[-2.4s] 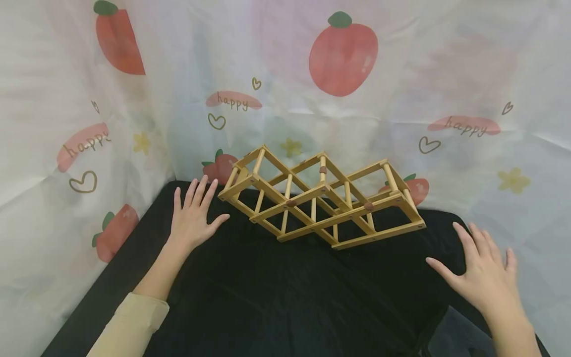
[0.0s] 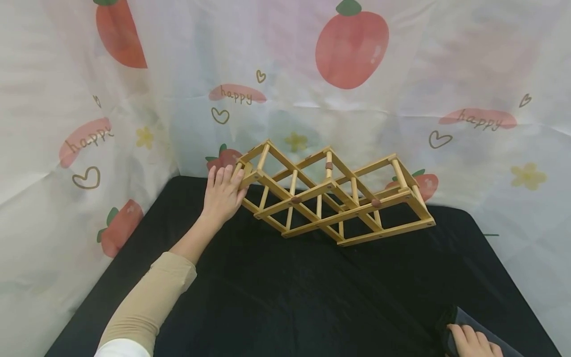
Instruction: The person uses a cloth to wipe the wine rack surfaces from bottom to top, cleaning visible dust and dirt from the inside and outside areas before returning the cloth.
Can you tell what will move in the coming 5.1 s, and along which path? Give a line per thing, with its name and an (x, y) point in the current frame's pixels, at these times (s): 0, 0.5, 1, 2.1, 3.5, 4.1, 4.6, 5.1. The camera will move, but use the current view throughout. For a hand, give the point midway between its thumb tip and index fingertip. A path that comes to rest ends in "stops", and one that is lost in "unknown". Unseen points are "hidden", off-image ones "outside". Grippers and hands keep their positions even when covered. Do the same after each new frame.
dark blue-gray cloth: (477, 334) (476, 311) (477, 269) (424, 198) (407, 200) (404, 200) (393, 216) (387, 223)
right hand: (456, 339) (462, 305) (461, 261) (408, 201) (376, 207) (374, 207) (366, 223) (365, 230)

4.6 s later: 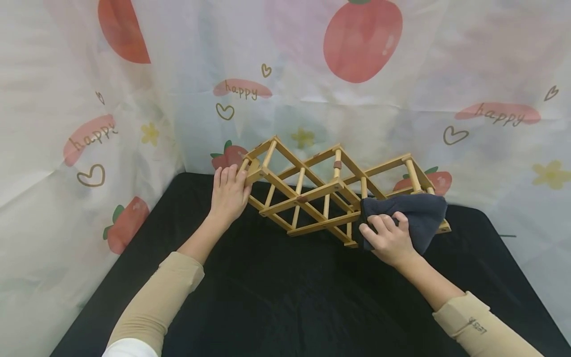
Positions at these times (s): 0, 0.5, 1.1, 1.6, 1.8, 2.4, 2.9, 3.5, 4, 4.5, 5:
dark blue-gray cloth: (405, 218) (398, 226) (438, 210) (404, 222) (397, 224) (443, 214) (400, 224) (448, 209) (412, 201) (357, 197) (329, 194)
right hand: (376, 224) (374, 231) (401, 210) (371, 226) (369, 228) (405, 211) (371, 226) (407, 207) (379, 205) (331, 207) (306, 203)

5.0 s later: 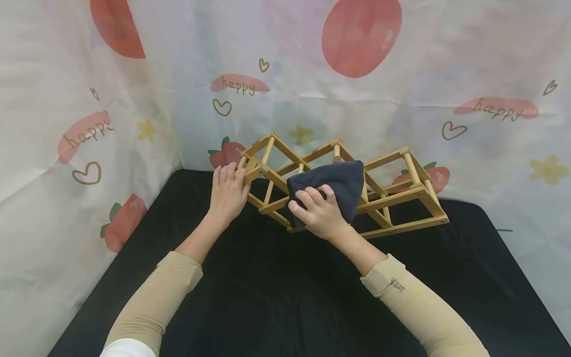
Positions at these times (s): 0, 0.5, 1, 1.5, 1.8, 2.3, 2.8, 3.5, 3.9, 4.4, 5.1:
dark blue-gray cloth: (328, 190) (323, 192) (322, 193) (319, 194) (320, 195) (313, 198) (301, 203) (305, 201) (306, 199) (332, 193) (317, 203)
right hand: (305, 200) (300, 200) (300, 200) (298, 200) (299, 200) (293, 207) (283, 214) (285, 207) (287, 206) (308, 201) (298, 211)

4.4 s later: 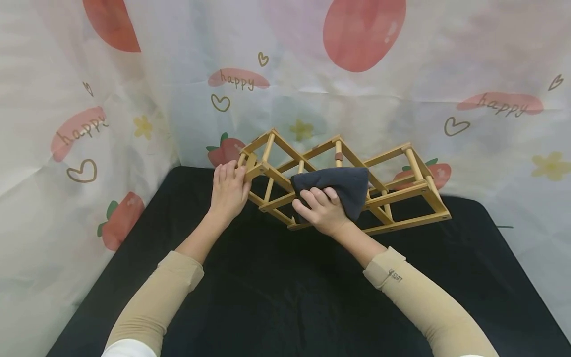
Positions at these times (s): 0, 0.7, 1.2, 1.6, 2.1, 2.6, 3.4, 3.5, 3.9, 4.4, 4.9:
dark blue-gray cloth: (333, 191) (318, 201) (302, 205) (320, 201) (345, 194) (316, 202) (329, 198) (335, 196) (345, 191) (356, 164) (368, 138)
right hand: (309, 199) (298, 209) (286, 216) (299, 208) (321, 197) (296, 208) (307, 202) (312, 198) (320, 194) unknown

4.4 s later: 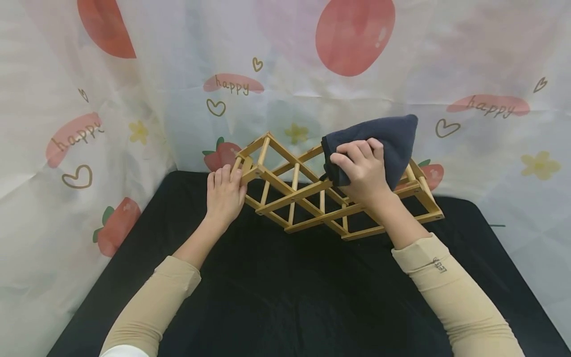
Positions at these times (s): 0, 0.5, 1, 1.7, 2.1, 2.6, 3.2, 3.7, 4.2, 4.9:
dark blue-gray cloth: (350, 165) (361, 140) (357, 140) (355, 142) (355, 139) (358, 136) (359, 147) (361, 138) (358, 147) (360, 138)

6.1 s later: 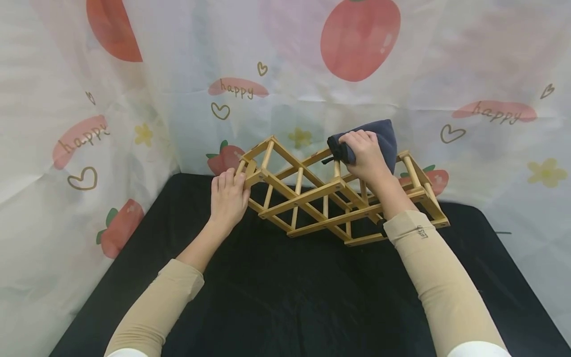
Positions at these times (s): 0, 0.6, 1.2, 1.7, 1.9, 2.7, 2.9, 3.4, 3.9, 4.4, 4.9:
dark blue-gray cloth: (366, 145) (364, 158) (395, 146) (432, 188) (443, 206) (478, 238) (480, 241) (476, 242) stops
left hand: (255, 183) (255, 183) (255, 182) (255, 183) (254, 184) (258, 195) (264, 201) (272, 214) (270, 184) (286, 182) (286, 182)
right hand: (353, 151) (352, 168) (372, 160) (401, 195) (413, 212) (445, 235) (449, 237) stops

